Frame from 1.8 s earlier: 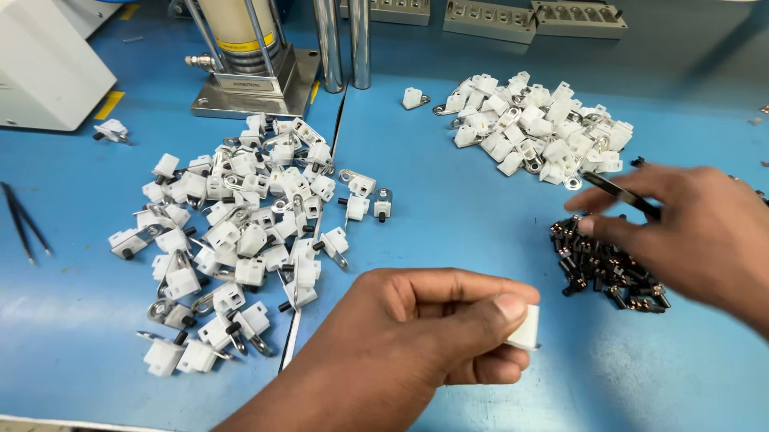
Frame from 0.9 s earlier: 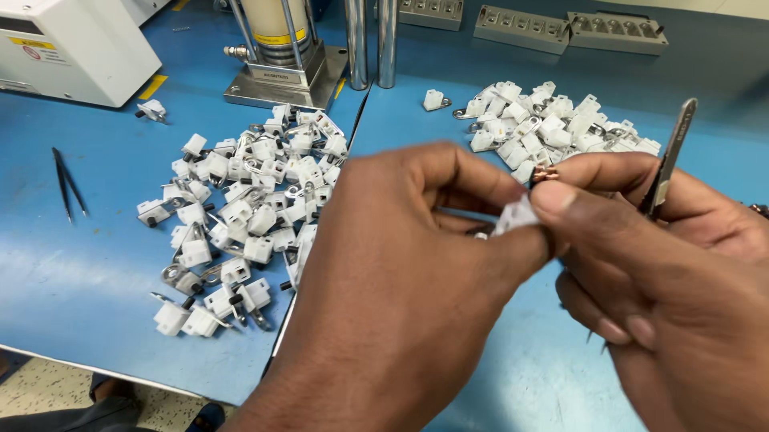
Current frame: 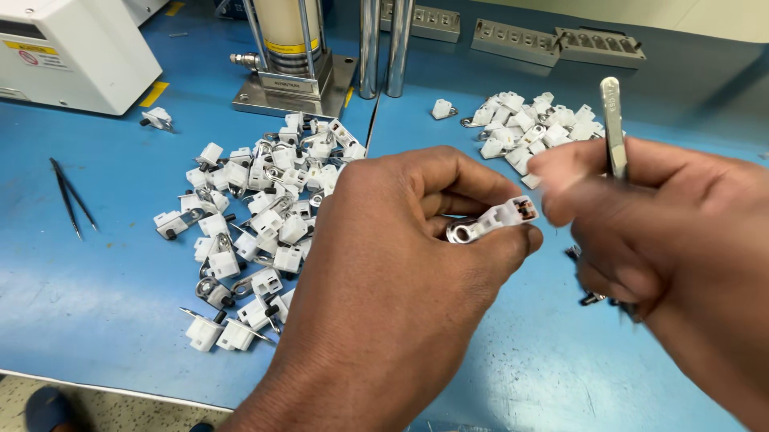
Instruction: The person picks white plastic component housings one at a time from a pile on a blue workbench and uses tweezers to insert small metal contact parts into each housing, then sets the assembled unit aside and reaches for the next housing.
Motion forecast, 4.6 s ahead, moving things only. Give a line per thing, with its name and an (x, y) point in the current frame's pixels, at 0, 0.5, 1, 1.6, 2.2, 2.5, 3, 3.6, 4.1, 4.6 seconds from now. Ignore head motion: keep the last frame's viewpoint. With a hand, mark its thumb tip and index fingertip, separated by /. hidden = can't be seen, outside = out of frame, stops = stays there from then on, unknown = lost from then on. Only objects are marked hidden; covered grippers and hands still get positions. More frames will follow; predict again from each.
black tweezers: (619, 168) (626, 147) (610, 132) (547, 159) (523, 155) (612, 231) (666, 207) (632, 182) (592, 103) (531, 200)
white plastic housing: (502, 217) (518, 232) (513, 208) (444, 218) hidden hidden hidden hidden hidden hidden
white plastic housing: (442, 109) (442, 109) (442, 109) (442, 109) (458, 184) (485, 279) (523, 226) (530, 277) (426, 258) hidden
black and copper contact: (525, 209) (536, 225) (535, 200) hidden hidden hidden hidden hidden hidden hidden
left hand: (524, 235)/(512, 223) (544, 261)/(516, 242) (543, 223)/(523, 220) (468, 218)/(470, 191) (437, 215)/(426, 204) (512, 290)/(498, 306) (543, 249)/(532, 249) (559, 304)/(530, 299) (452, 272)/(437, 267) (496, 232)/(474, 220)
right hand: (565, 174)/(556, 170) (705, 51)/(599, 93) (660, 67)/(570, 107) (498, 120)/(485, 130) (492, 206)/(501, 187) (582, 266)/(603, 262) (577, 215)/(585, 217) (691, 133)/(651, 131) (558, 114)/(547, 108) (520, 243)/(528, 220)

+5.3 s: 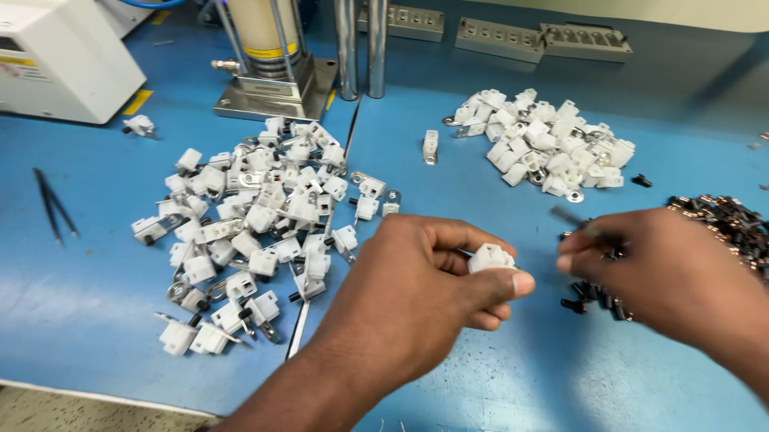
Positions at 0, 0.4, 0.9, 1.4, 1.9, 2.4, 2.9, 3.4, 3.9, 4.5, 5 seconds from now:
black tweezers: (589, 228) (651, 207) (615, 206) (591, 154) (562, 135) (518, 155) (443, 127) (640, 307) (651, 253) (576, 243) (554, 205)
white plastic housing: (490, 259) (524, 249) (494, 243) (470, 213) (472, 227) (468, 190) (301, 198) (300, 209) (299, 220) stops
white plastic housing: (430, 145) (430, 145) (430, 145) (430, 145) (430, 145) (430, 145) (433, 140) (461, 286) (501, 281) (481, 289) (485, 267)
black and copper contact: hidden (537, 225) (518, 240) (494, 219) (492, 246) hidden hidden hidden hidden hidden hidden
black and copper contact: hidden hidden hidden hidden hidden hidden hidden (578, 325) (547, 273) (493, 284) hidden
left hand: (527, 281)/(508, 272) (557, 270)/(544, 278) (528, 268)/(515, 285) (526, 247)/(505, 275) (534, 247)/(506, 263) (523, 217)/(513, 222) (348, 220)/(327, 214) (500, 302)/(496, 299) (525, 316)/(513, 289) (521, 313)/(504, 288) (524, 312)/(498, 299)
right hand: (576, 259)/(581, 257) (577, 230)/(574, 217) (549, 239)/(545, 211) (641, 74)/(608, 67) (524, 91)/(513, 118) (541, 80)/(505, 114) (432, 149)/(459, 139) (563, 323)/(572, 294) (570, 301)/(585, 286) (536, 245)/(551, 241) (576, 102)/(511, 119)

